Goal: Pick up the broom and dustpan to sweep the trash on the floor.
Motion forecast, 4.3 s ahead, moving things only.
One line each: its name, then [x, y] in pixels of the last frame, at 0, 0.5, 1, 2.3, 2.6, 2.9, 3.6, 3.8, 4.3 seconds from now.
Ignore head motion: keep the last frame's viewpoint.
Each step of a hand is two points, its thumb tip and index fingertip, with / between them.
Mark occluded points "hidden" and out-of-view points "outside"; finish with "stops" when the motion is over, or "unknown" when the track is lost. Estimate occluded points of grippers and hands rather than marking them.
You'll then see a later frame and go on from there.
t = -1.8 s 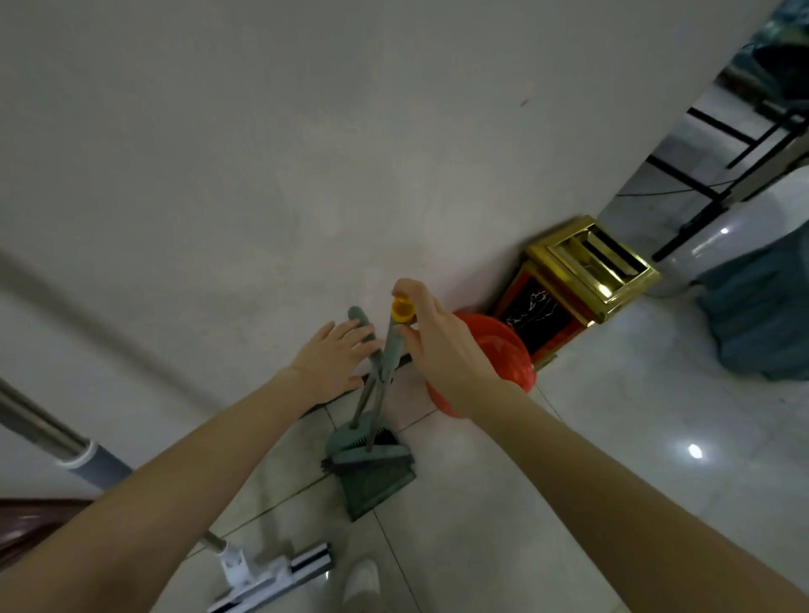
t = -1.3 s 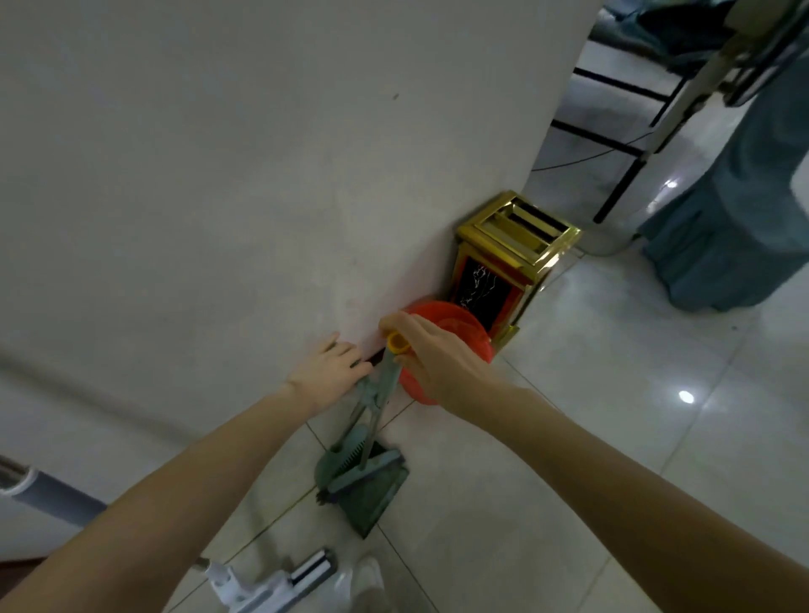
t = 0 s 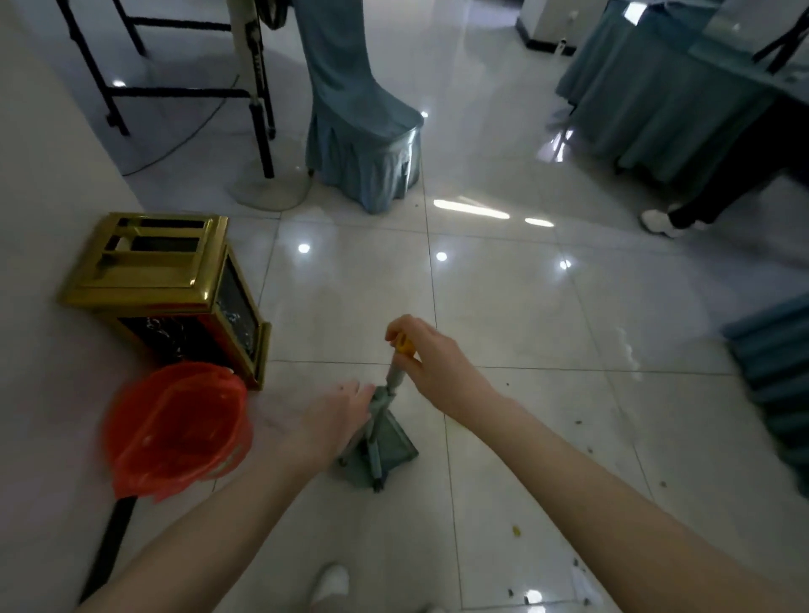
green broom with metal handle: [378, 420] [362, 419] [363, 427] [386, 411] [405, 421] [418, 469] [431, 573] outside outside
green long-handled dustpan: [379, 445] [364, 440] [365, 449] [359, 461] [366, 464] [370, 471] [385, 530] [387, 570] outside
left hand: [361, 410]/[368, 391] [360, 413]/[373, 377] [362, 416]/[372, 383] [346, 431]/[363, 402] [359, 433]/[375, 403] [363, 449]/[379, 418] [380, 570]/[394, 526] [376, 600]/[388, 551] outside/[447, 605]
right hand: [394, 352]/[386, 338] [373, 345]/[377, 334] [380, 352]/[380, 340] [414, 346]/[420, 333] [411, 372]/[417, 357] [436, 467]/[442, 455] outside outside outside

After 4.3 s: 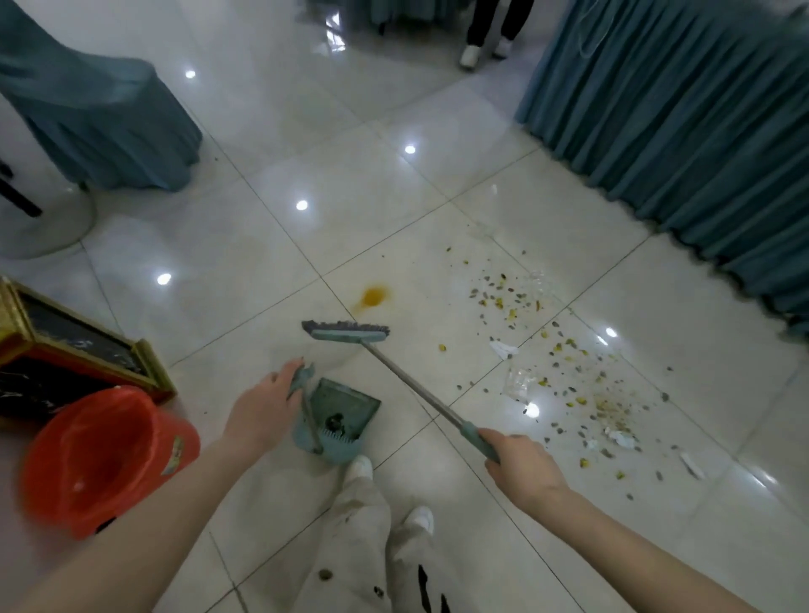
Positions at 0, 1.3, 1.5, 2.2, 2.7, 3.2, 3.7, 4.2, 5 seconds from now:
green broom with metal handle: [407, 380] [538, 197] [533, 180] [525, 212] [533, 278] [480, 211] [446, 205] [503, 257] [553, 306]
green long-handled dustpan: [331, 417] [473, 266] [489, 242] [496, 210] [461, 260] [439, 265] [447, 236] [457, 262] [467, 320]
left hand: [300, 386]/[299, 360] [435, 236]/[439, 227] [446, 218]/[448, 210] [454, 206]/[454, 199] [416, 241]/[418, 227] [393, 245]/[394, 235] [407, 232]/[401, 230] [412, 258]/[409, 247] [414, 280]/[420, 259]
right hand: [493, 454]/[478, 427] [586, 236]/[570, 233] [576, 212]/[559, 210] [565, 244]/[552, 242] [605, 323]/[574, 308] [538, 243]/[518, 236] [490, 217]/[481, 221] [570, 285]/[548, 283] [643, 352]/[618, 337]

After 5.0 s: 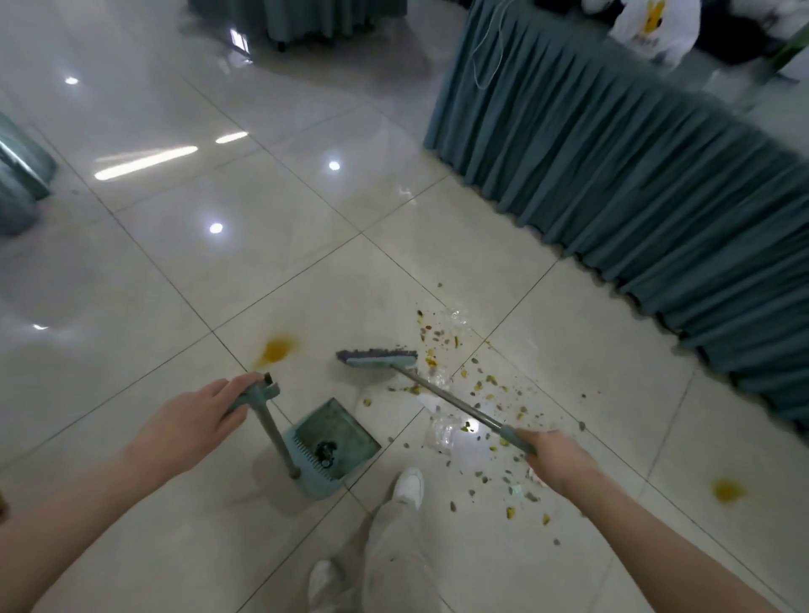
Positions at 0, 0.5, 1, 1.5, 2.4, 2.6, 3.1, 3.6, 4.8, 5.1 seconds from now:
green broom with metal handle: [442, 394] [481, 268] [479, 261] [446, 332] [505, 310] [532, 310] [518, 371] [474, 480] [642, 390] [620, 422]
green long-handled dustpan: [324, 449] [386, 330] [408, 264] [363, 288] [386, 309] [426, 302] [443, 341] [391, 440] [566, 376] [562, 388]
left hand: [247, 406]/[258, 373] [324, 289]/[328, 271] [365, 250]/[369, 239] [319, 260]/[331, 241] [345, 268]/[360, 253] [382, 262]/[395, 246] [394, 291]/[408, 275] [345, 377]/[363, 354] [520, 332]/[538, 317] [513, 341]/[532, 326]
right hand: [538, 452]/[512, 429] [533, 308]/[515, 303] [509, 294]/[502, 295] [477, 393]/[475, 386] [537, 369]/[527, 360] [556, 355]/[551, 351] [529, 430]/[523, 421] [497, 578]/[489, 553] [658, 441]/[648, 436] [630, 487]/[619, 479]

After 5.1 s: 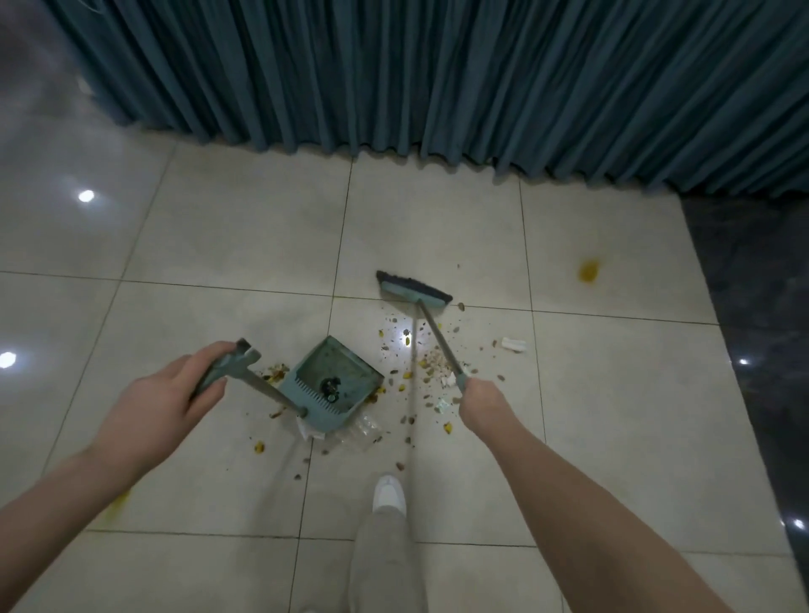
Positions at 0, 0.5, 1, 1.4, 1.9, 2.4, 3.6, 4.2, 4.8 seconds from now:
green broom with metal handle: [437, 335] [419, 532] [468, 476] [528, 317] [535, 270] [538, 398] [666, 448] [613, 466] outside
green long-handled dustpan: [326, 386] [278, 585] outside [414, 410] [449, 306] [443, 418] [501, 523] [500, 497] outside
left hand: [224, 385]/[233, 349] [171, 559]/[177, 511] [190, 548]/[198, 498] [328, 372]/[335, 334] [377, 305]/[383, 276] [363, 393]/[368, 357] [424, 506]/[442, 463] [425, 486]/[437, 446] outside
right hand: [475, 396]/[467, 389] outside/[463, 608] [539, 586]/[529, 543] [572, 377]/[564, 370] [569, 316]/[562, 315] [584, 466]/[571, 453] [710, 534]/[700, 518] [642, 544]/[633, 536] outside

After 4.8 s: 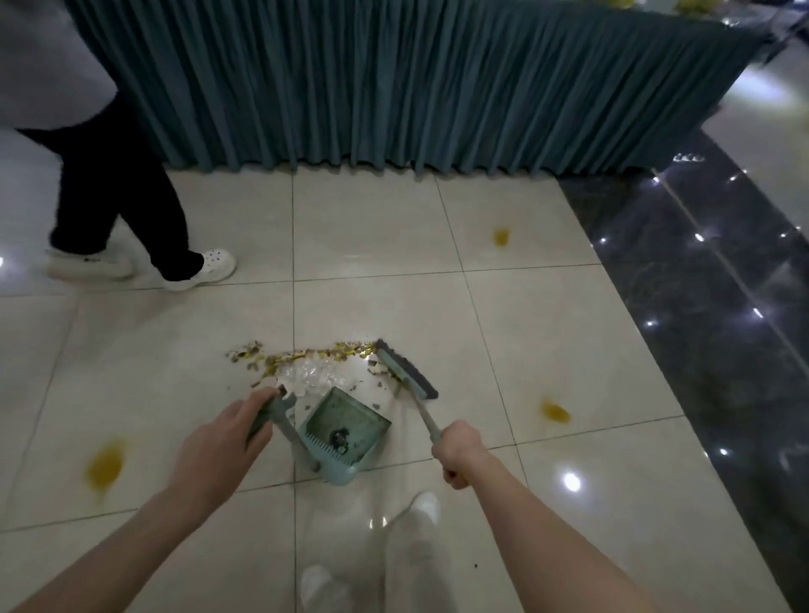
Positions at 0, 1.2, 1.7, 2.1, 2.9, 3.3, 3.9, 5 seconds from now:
green broom with metal handle: [420, 404] [360, 336] [353, 351] [363, 394] [385, 275] [377, 293] [372, 408] [244, 343]
green long-handled dustpan: [339, 435] [250, 456] [288, 431] [306, 487] [336, 366] [330, 341] [317, 487] [205, 475]
left hand: [271, 425]/[272, 392] [184, 483]/[181, 447] [229, 470]/[218, 436] [235, 514]/[225, 478] [268, 385]/[262, 351] [274, 369]/[267, 341] [243, 520]/[230, 485] [146, 535]/[126, 510]
right hand: [445, 451]/[442, 453] [392, 369]/[388, 375] [391, 383]/[385, 387] [412, 415]/[409, 423] [418, 292]/[417, 297] [407, 324]/[405, 326] [427, 431]/[423, 433] [298, 345]/[299, 347]

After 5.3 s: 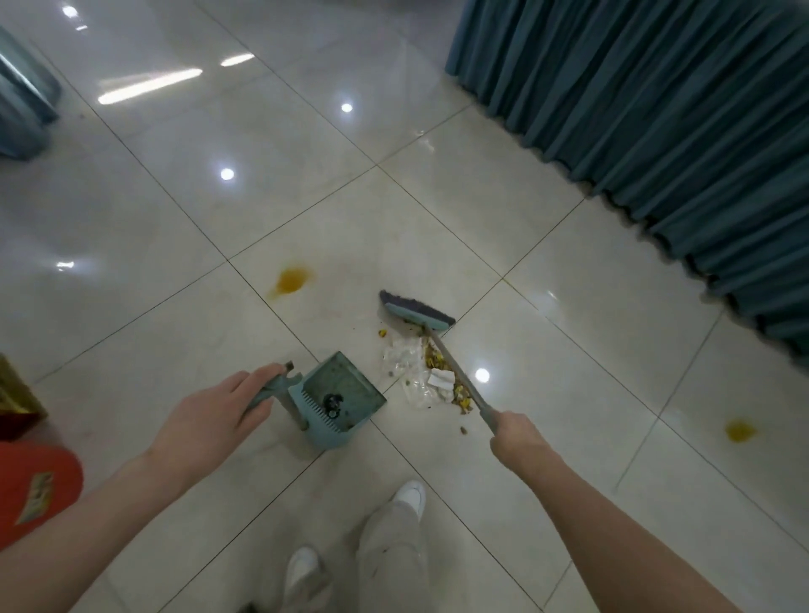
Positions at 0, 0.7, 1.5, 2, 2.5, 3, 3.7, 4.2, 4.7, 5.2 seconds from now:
green broom with metal handle: [451, 361] [432, 413] [445, 436] [506, 504] [511, 462] [488, 505] [500, 468] [469, 504] [473, 555] [514, 566]
green long-handled dustpan: [331, 402] [291, 514] [306, 496] [350, 530] [358, 553] [388, 515] [413, 494] [424, 490] [409, 523] [401, 546]
trash pile of shells, paper and plastic scraps: [426, 369] [426, 369] [426, 369] [426, 369] [426, 369] [426, 369] [426, 369] [426, 369] [408, 426] [411, 428]
left hand: [271, 401]/[279, 367] [203, 473]/[212, 439] [232, 472]/[245, 438] [280, 481]/[298, 449] [289, 497]/[304, 467] [342, 485]/[352, 451] [371, 466]/[384, 435] [391, 453]/[402, 426] [387, 475]/[395, 443] [370, 494]/[382, 464]
right hand: [503, 433]/[490, 420] [489, 490]/[483, 472] [532, 510]/[504, 480] [607, 609]/[575, 557] [565, 551]/[554, 531] [504, 596]/[502, 581] [518, 539]/[514, 531] [478, 611]/[473, 586] outside outside

